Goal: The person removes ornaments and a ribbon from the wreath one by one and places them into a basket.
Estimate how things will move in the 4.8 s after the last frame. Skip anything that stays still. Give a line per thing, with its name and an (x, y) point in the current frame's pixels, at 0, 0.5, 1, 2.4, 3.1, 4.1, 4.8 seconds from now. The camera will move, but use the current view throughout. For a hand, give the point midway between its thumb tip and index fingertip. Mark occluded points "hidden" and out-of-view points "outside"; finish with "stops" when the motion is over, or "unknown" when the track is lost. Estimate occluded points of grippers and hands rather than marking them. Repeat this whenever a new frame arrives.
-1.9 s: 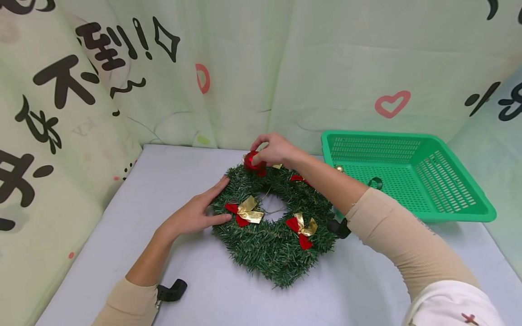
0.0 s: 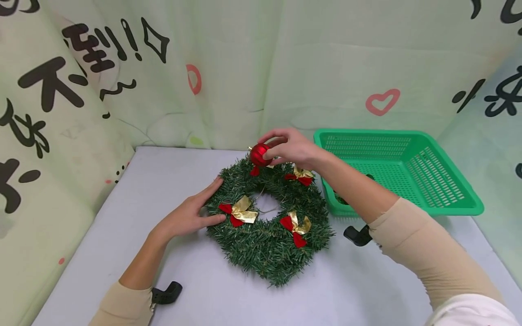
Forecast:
shiny red ribbed ball ornament: (261, 155) (276, 151) (293, 152) (341, 153) (347, 160) (341, 168) (341, 168)
right hand: (268, 150) (284, 147) (302, 146) (348, 146) (352, 154) (355, 161) (356, 162)

